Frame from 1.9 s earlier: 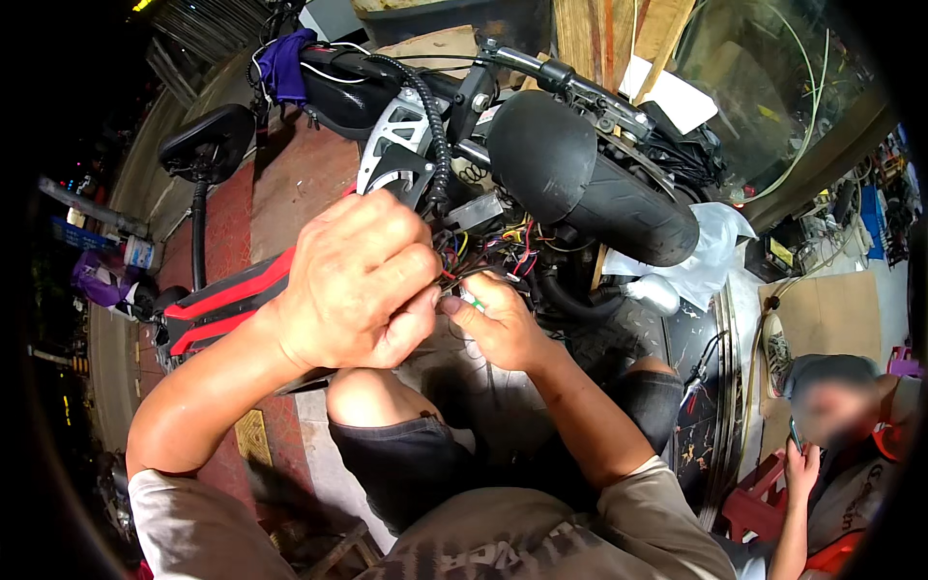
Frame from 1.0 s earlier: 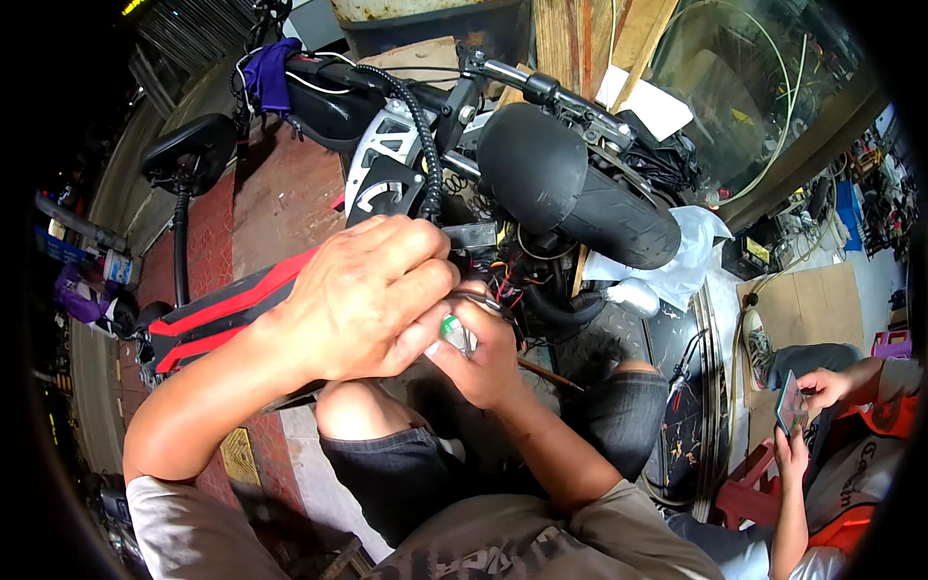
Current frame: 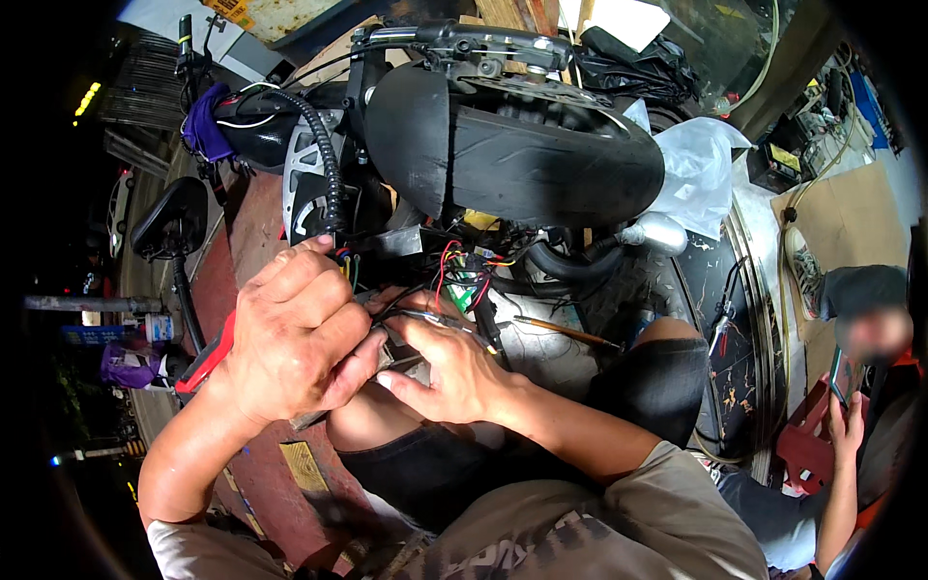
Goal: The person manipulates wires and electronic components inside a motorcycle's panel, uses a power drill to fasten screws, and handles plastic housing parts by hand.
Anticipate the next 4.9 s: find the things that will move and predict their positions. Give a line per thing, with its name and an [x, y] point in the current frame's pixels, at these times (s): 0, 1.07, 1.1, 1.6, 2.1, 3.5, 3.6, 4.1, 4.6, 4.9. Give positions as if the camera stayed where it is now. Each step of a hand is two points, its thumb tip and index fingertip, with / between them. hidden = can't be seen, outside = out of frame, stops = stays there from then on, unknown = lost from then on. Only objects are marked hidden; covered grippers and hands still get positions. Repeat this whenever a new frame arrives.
bundle of multicolored wires: [435, 302] [342, 286] [344, 284] [345, 299] [337, 281] [328, 326] [330, 322] [331, 322] [355, 298] [377, 294]
left hand: [373, 342]/[347, 329] [341, 310]/[308, 235] [344, 313]/[311, 239] [348, 319]/[315, 240] [342, 303]/[311, 240] [305, 288]/[309, 251] [299, 290]/[305, 253] [274, 285]/[296, 257] [225, 304]/[245, 316] [233, 301]/[250, 317]
right hand: [386, 379]/[381, 321] [383, 337]/[354, 257] [386, 339]/[353, 259] [374, 341]/[337, 296] [361, 302]/[335, 283] [365, 346]/[335, 277] [363, 347]/[331, 278] [356, 324]/[362, 326] [360, 309]/[341, 303] [362, 307]/[341, 299]

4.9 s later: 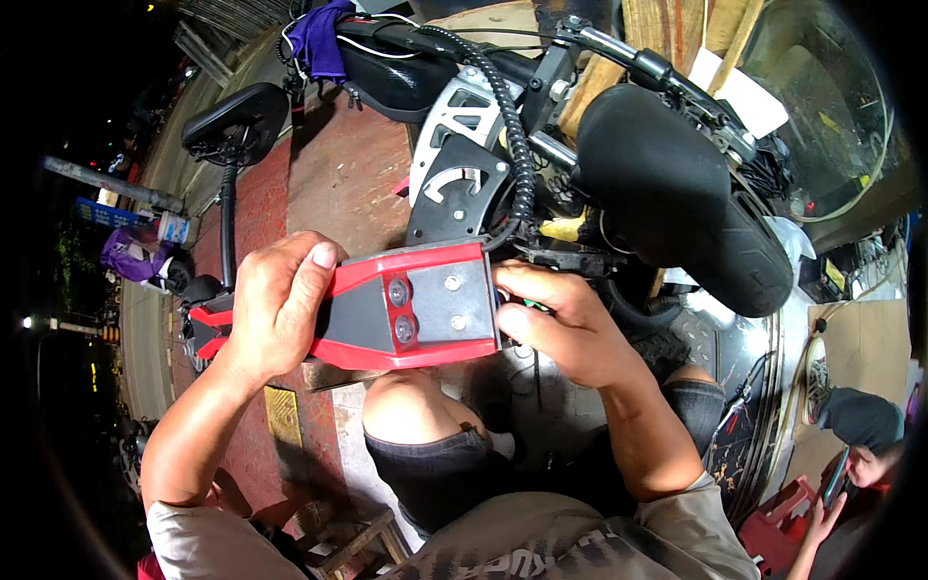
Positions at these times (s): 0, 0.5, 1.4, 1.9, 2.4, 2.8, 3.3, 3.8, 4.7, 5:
bundle of multicolored wires: [516, 300] [483, 267] [444, 307] [435, 294] [458, 282] [490, 260] [528, 253] hidden hidden hidden
left hand: [328, 248]/[331, 270] [323, 243]/[331, 268] [298, 253]/[314, 276] [294, 247]/[313, 274] [311, 237]/[320, 262] [330, 238]/[321, 267] [346, 243]/[330, 271] [350, 242]/[337, 270] [342, 251]/[330, 274] [333, 254]/[333, 277]
right hand: [498, 309]/[466, 290] [479, 289]/[478, 293] [464, 317]/[474, 304] [462, 318]/[451, 302] [492, 298]/[490, 278] [491, 291]/[501, 278] [504, 289]/[522, 281] [514, 273]/[513, 257] [529, 375]/[490, 312] [512, 376]/[484, 331]

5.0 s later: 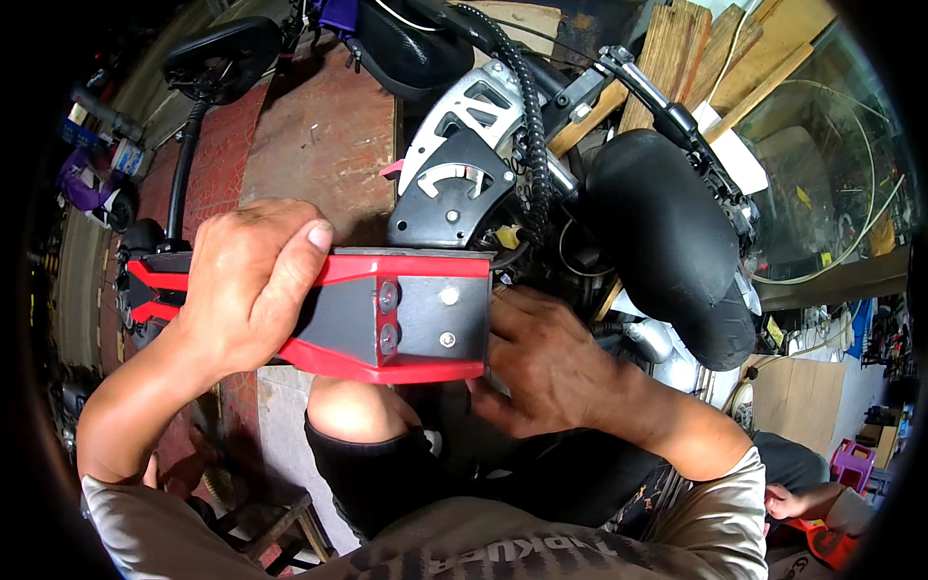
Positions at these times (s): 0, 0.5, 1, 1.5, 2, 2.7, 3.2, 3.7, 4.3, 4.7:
bundle of multicolored wires: hidden hidden [487, 302] [481, 314] [488, 272] [525, 263] [518, 277] [510, 296] [496, 328] [500, 336]
left hand: [316, 230]/[302, 254] [303, 206]/[293, 240] [296, 183]/[279, 211] [284, 175]/[256, 210] [286, 175]/[261, 209] [345, 188]/[329, 200] [355, 200]/[339, 194] [457, 365]/[517, 318] [459, 379]/[463, 334] [462, 381]/[470, 335]
right hand: [479, 390]/[458, 340] [445, 355]/[435, 327] [570, 318]/[569, 302] [443, 358]/[448, 314] [501, 299]/[505, 279] [510, 279]/[531, 247] [515, 304]/[505, 254] [493, 315]/[482, 278] [484, 346]/[490, 300] [480, 361]/[469, 304]

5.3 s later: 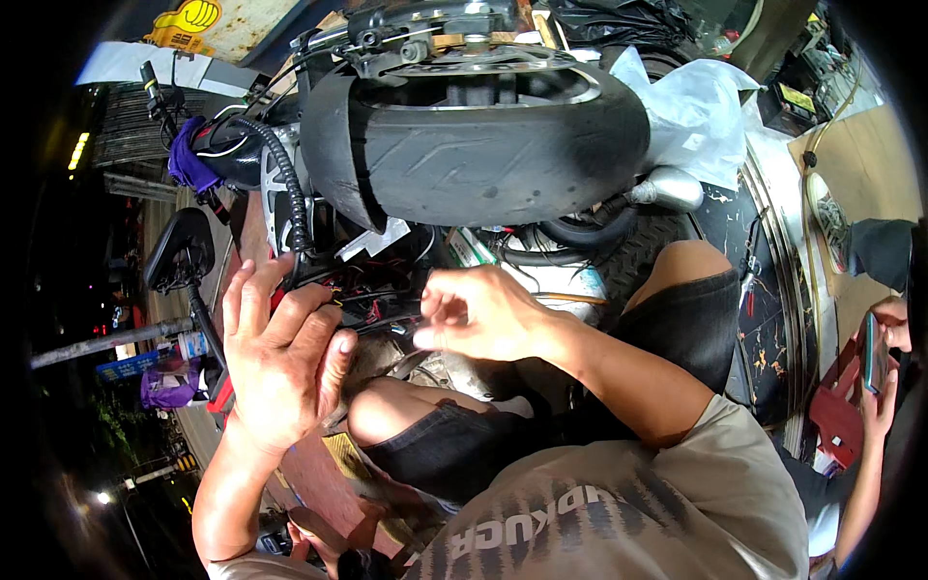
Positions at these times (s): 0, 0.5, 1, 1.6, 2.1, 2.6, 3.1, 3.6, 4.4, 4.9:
bundle of multicolored wires: [374, 304] [364, 304] [358, 291] [367, 275] [367, 288] [372, 287] [377, 287] [386, 287] [395, 289] [376, 296]
left hand: [357, 340]/[324, 314] [330, 330]/[315, 322] [322, 313]/[281, 254] [313, 303]/[280, 263] [314, 304]/[281, 264] [322, 308]/[284, 262] [330, 305]/[291, 265] [328, 309]/[291, 266] [371, 367]/[376, 310] [364, 350]/[359, 310]
right hand: [422, 341]/[437, 319] [400, 311]/[414, 283] [393, 306]/[373, 286] [399, 278]/[380, 261] [389, 291]/[378, 283] [391, 284]/[388, 277] [395, 279]/[411, 259] [408, 270]/[403, 271] [372, 277]/[386, 284] [403, 312]/[425, 288]

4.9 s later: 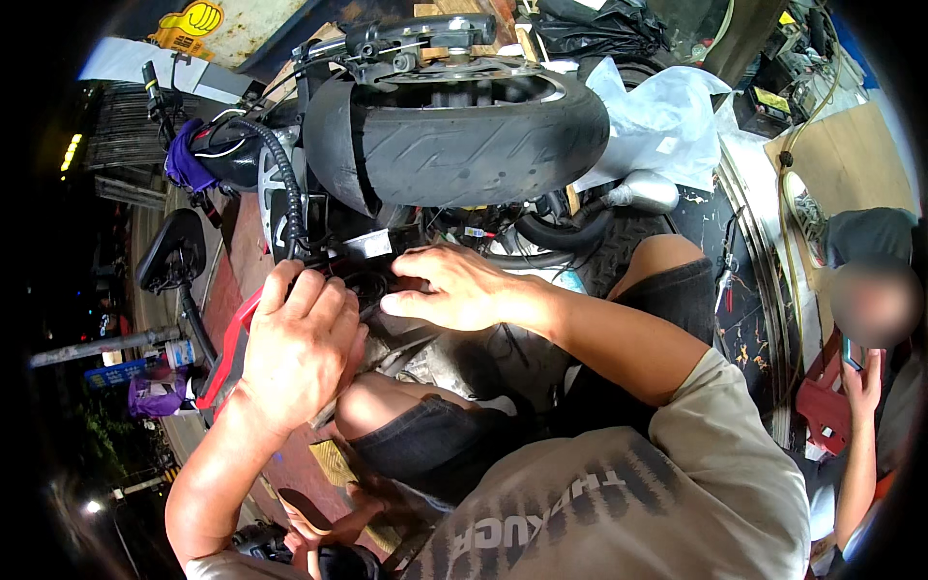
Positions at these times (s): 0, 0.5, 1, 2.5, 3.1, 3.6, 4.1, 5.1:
bundle of multicolored wires: [362, 287] [367, 276] [383, 280] [317, 342] stops
black cover plate with silver edge: [368, 244] [368, 244] [368, 244] [389, 260] [401, 269] [394, 284] [383, 270] [349, 264]
left hand: [351, 338]/[347, 299] [355, 347]/[362, 296] [357, 338]/[354, 304] [311, 313]/[305, 305] [290, 219]/[272, 230] [356, 241]/[329, 245] [356, 248]/[343, 238] [306, 293]/[313, 247]
right hand: [388, 304]/[409, 284] [378, 297]/[392, 294] [408, 256]/[389, 253] [408, 253]/[389, 242] [423, 231]/[406, 198] [443, 217]/[415, 192] [434, 211]/[414, 189] [420, 222]/[400, 185]

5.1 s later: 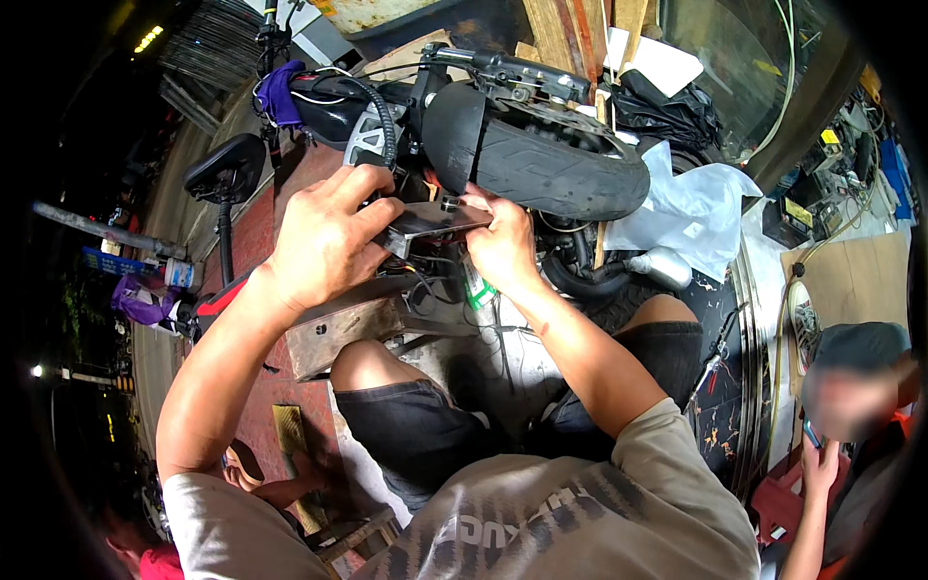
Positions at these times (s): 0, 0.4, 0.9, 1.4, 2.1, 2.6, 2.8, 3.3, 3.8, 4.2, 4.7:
bundle of multicolored wires: [418, 261] [418, 261] [437, 260] [433, 258] [424, 260] [426, 265] [421, 253] [431, 257] [434, 259] hidden hidden
black cover plate with silver edge: [432, 222] [434, 216] [434, 219] [437, 215] [438, 221] [437, 222] [438, 220] [438, 236] [433, 239] [421, 243] [417, 243]
left hand: [369, 240]/[395, 204] [369, 238]/[386, 201] [369, 232]/[384, 198] [367, 233]/[384, 198] [368, 234]/[386, 199] [370, 236]/[389, 200] [378, 236]/[390, 202] [362, 241]/[391, 208] [364, 238]/[393, 210] [408, 288]/[390, 214] [404, 288]/[367, 197]
right hand: [473, 226]/[466, 190] [441, 293]/[474, 242] [447, 280]/[457, 276] [445, 245]/[444, 251] [418, 276]/[426, 275] [431, 296]/[449, 259] [433, 269]/[437, 257] [412, 323]/[427, 265] [486, 211]/[466, 229] [451, 217]/[443, 227] [447, 213]/[437, 220]

